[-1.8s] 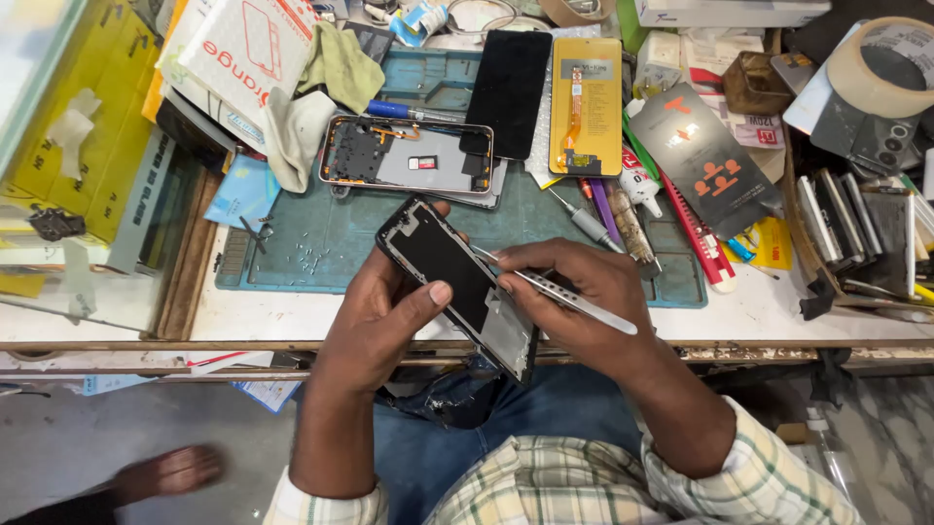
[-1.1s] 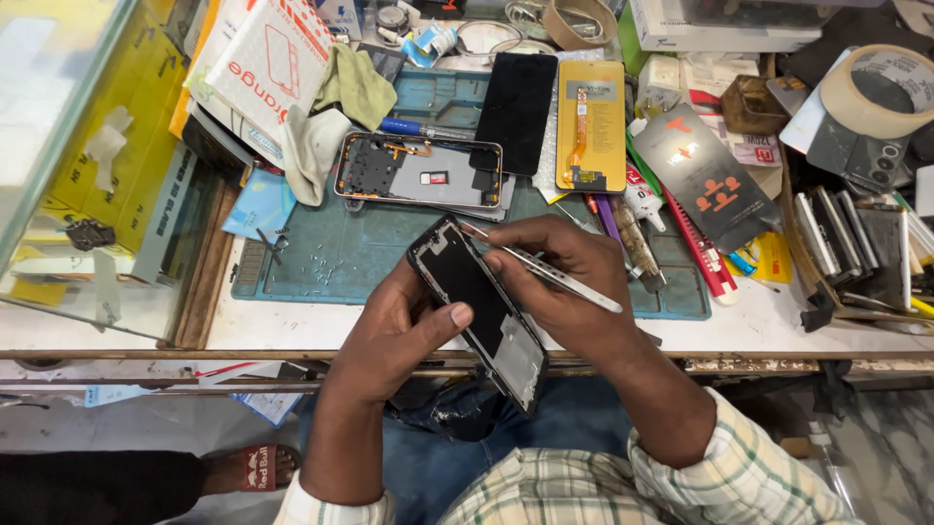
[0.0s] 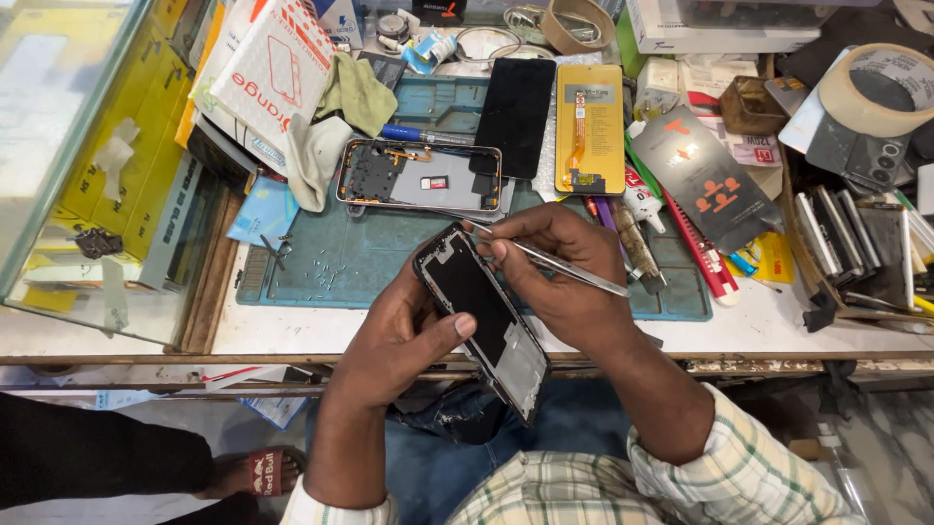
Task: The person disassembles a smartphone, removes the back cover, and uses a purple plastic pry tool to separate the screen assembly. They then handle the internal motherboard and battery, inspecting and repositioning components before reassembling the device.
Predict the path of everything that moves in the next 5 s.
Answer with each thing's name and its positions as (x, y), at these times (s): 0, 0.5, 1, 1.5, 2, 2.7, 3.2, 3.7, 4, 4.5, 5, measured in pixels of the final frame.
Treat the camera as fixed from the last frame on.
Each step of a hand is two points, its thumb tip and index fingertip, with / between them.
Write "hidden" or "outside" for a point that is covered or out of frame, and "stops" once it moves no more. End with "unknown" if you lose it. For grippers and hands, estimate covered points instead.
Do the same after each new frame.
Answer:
metal tweezers: (549, 260) (552, 263) (550, 262) (562, 271) (558, 272) (583, 276) (597, 279) (605, 285) stops
left hand: (470, 321)/(466, 237) (472, 324)/(463, 235) (473, 322)/(465, 235) (474, 325)/(464, 233) (471, 324)/(466, 237) (459, 313)/(455, 232) (459, 312)/(455, 233) (459, 309)/(451, 231) (456, 308)/(449, 233) (454, 303)/(449, 227) (455, 303)/(450, 224)
right hand: (500, 250)/(500, 234) (502, 252)/(502, 240) (500, 248)/(501, 236) (506, 259)/(512, 249) (500, 259)/(504, 245) (550, 277)/(597, 296) (582, 293)/(616, 282) (623, 270)/(651, 261) (670, 225)/(696, 214) (696, 221)/(710, 184) (637, 241)/(642, 230)

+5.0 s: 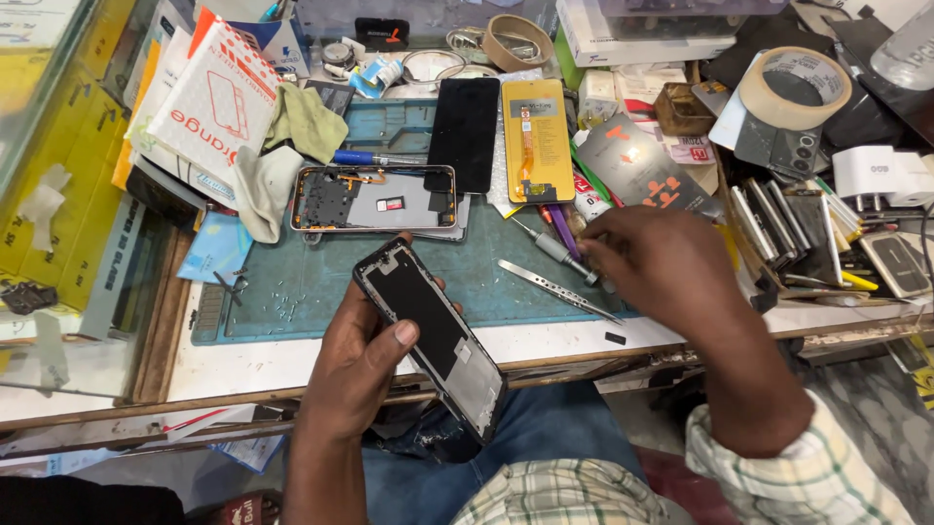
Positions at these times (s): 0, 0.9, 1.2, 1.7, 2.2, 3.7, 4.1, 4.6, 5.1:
black and silver phone frame: (430, 338) (439, 340) (444, 342) (445, 338) (444, 341) (444, 339) (421, 337) (400, 340) (401, 341)
purple toothbrush: (563, 232) (563, 232) (563, 232) (563, 232) (563, 232) (564, 207) (638, 233) (499, 303) (464, 340)
yellow-backed phone screen with flex cable: (537, 141) (537, 141) (532, 144) (506, 126) stops
left hand: (413, 326)/(405, 248) (424, 332)/(418, 255) (429, 330)/(420, 255) (429, 327)/(420, 254) (430, 330)/(420, 253) (431, 331)/(417, 248) (391, 310)/(381, 229) (351, 288)/(395, 232) (356, 283)/(405, 235)
right hand: (587, 250)/(591, 238) (559, 228)/(588, 201) (539, 215)/(563, 164) (561, 209)/(574, 196) (568, 240)/(587, 236) (579, 206)/(604, 218) (667, 241)/(670, 234) (565, 288)/(564, 259) (534, 315)/(514, 289)

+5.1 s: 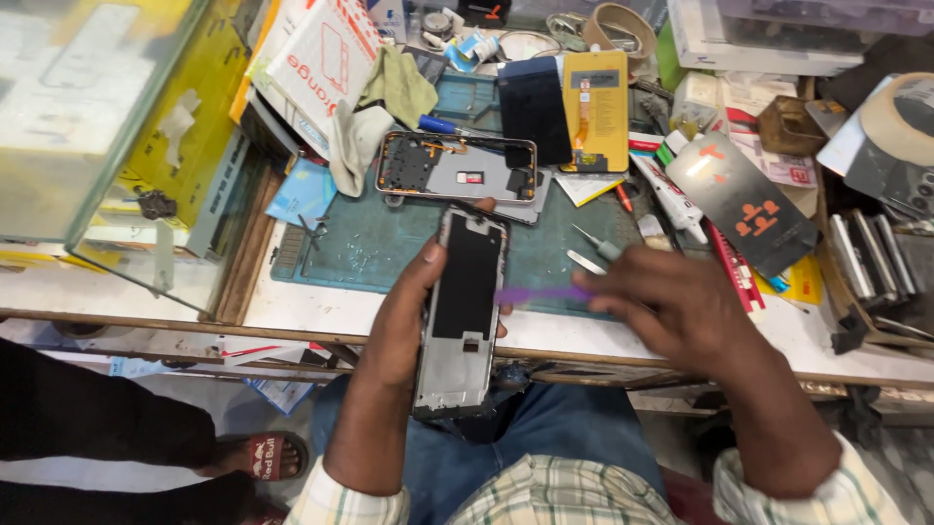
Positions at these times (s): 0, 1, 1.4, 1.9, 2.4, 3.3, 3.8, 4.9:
black and silver phone frame: (463, 309) (446, 308) (435, 304) (423, 295) (431, 295) (453, 312) (455, 317) (453, 321)
purple toothbrush: (581, 293) (551, 340) (549, 359) (475, 397) (489, 388) (492, 259) (580, 234) (621, 226)
left hand: (432, 246)/(478, 209) (402, 248)/(451, 203) (384, 243)/(434, 196) (366, 240)/(412, 190) (377, 246)/(418, 193) (389, 235)/(449, 191) (400, 239)/(452, 190) (401, 247)/(440, 195)
right hand: (595, 307)/(579, 277) (584, 343)/(560, 316) (585, 354)/(562, 333) (520, 397)/(497, 362) (523, 399)/(501, 364) (512, 256)/(500, 219) (577, 240)/(577, 208) (574, 244)/(579, 212)

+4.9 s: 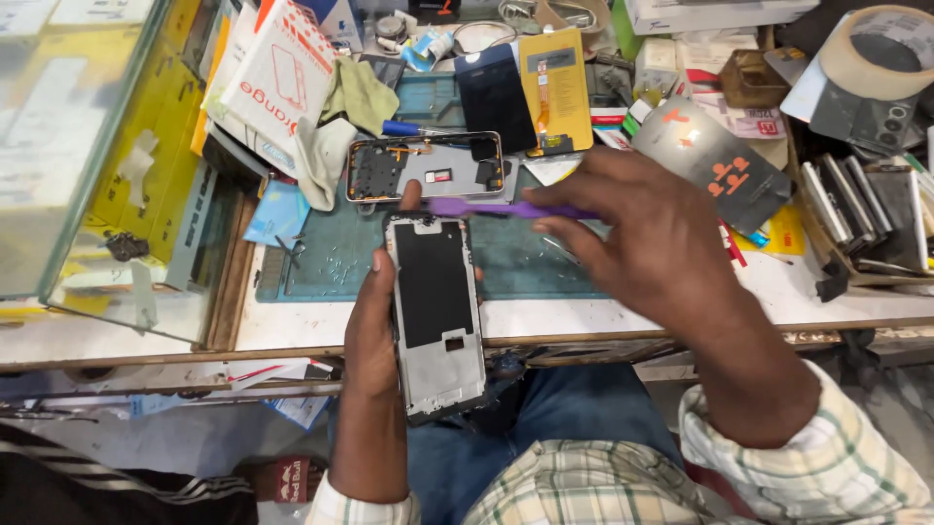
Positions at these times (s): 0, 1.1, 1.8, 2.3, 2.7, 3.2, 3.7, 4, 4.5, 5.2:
black and silver phone frame: (436, 316) (437, 316) (439, 315) (439, 318) (438, 316) (435, 313) (429, 312) (418, 311) (404, 298) (411, 301)
purple toothbrush: (518, 210) (518, 224) (521, 224) (579, 205) (581, 248) (577, 223) (585, 360) (568, 340) (508, 392) (729, 194)
left hand: (373, 249)/(411, 192) (370, 248)/(412, 185) (376, 250)/(414, 188) (375, 252)/(416, 190) (372, 246)/(423, 192) (374, 246)/(424, 194) (361, 251)/(414, 202) (346, 253)/(393, 200) (320, 258)/(358, 196) (328, 251)/(369, 191)
right hand: (547, 226)/(548, 194) (543, 245)/(539, 211) (550, 236)/(549, 205) (579, 219)/(587, 189) (586, 259)/(574, 228) (581, 245)/(569, 211) (589, 371)/(562, 344) (580, 355)/(563, 326) (526, 411)/(506, 376) (738, 232)/(741, 189)

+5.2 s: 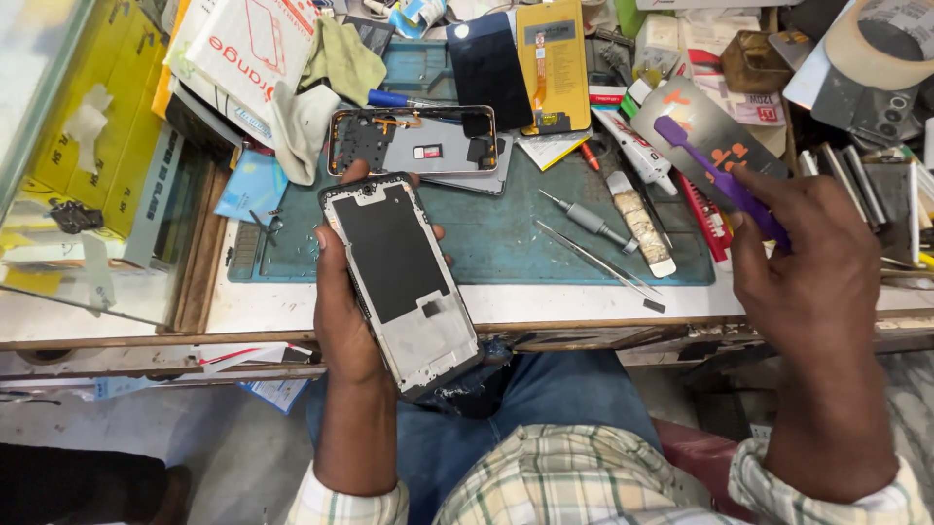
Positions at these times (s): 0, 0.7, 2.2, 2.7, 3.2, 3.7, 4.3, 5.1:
black and silver phone frame: (400, 283) (362, 416) (457, 439) outside outside outside (524, 509) outside
purple toothbrush: (721, 179) (728, 201) stops
yellow-backed phone screen with flex cable: (553, 67) (553, 67) (553, 67) (553, 67) (594, 66) (613, 38) (722, 7) (635, 465)
left hand: (311, 228)/(355, 165) (283, 382)/(357, 307) (410, 399)/(461, 383) (485, 484)/(506, 409) (498, 497)/(517, 426) (495, 481)/(516, 417) (467, 464)/(498, 404) outside/(470, 454)
right hand: (737, 216)/(743, 171) (735, 250)/(741, 223) (755, 466)/(773, 419) (687, 88)/(706, 75) (640, 67)/(672, 75) (676, 15)/(670, 21) (863, 33)/(823, 13) (694, 480)/(622, 490)

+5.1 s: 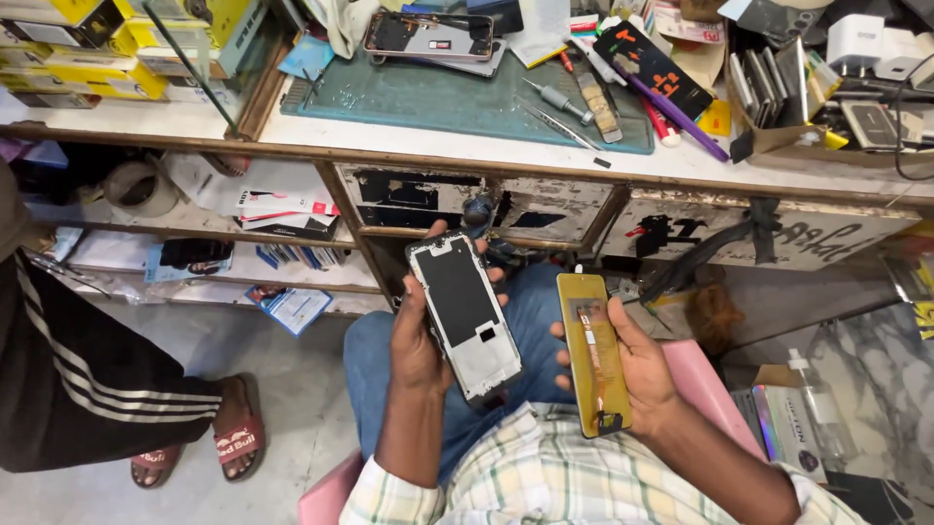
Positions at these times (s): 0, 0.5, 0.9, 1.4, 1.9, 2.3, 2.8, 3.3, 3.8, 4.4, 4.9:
black and silver phone frame: (464, 315) (462, 314) (472, 320) (475, 314) (492, 312) (506, 319) (522, 326) (533, 340) stops
yellow-backed phone screen with flex cable: (594, 354) (582, 333) (590, 329) (595, 329) (597, 330) (587, 332) (582, 334) (550, 338) (537, 340) stops
left hand: (403, 279)/(439, 224) (405, 281)/(442, 227) (422, 294)/(460, 238) (440, 301)/(456, 235) (480, 318)/(470, 239) (504, 325)/(488, 249) (525, 343)/(510, 262) (533, 336)/(520, 269) (531, 331)/(517, 271) (532, 328)/(516, 266) (525, 317)/(506, 260)
right hand: (622, 302)/(564, 312) (624, 295)/(558, 292) (621, 317)/(581, 282) (598, 344)/(595, 275) (587, 360)/(602, 274) (576, 355)/(593, 277) (571, 349)/(589, 277) (542, 351)/(557, 285) (529, 348)/(541, 288) (524, 351)/(538, 288) (525, 349)/(527, 300)

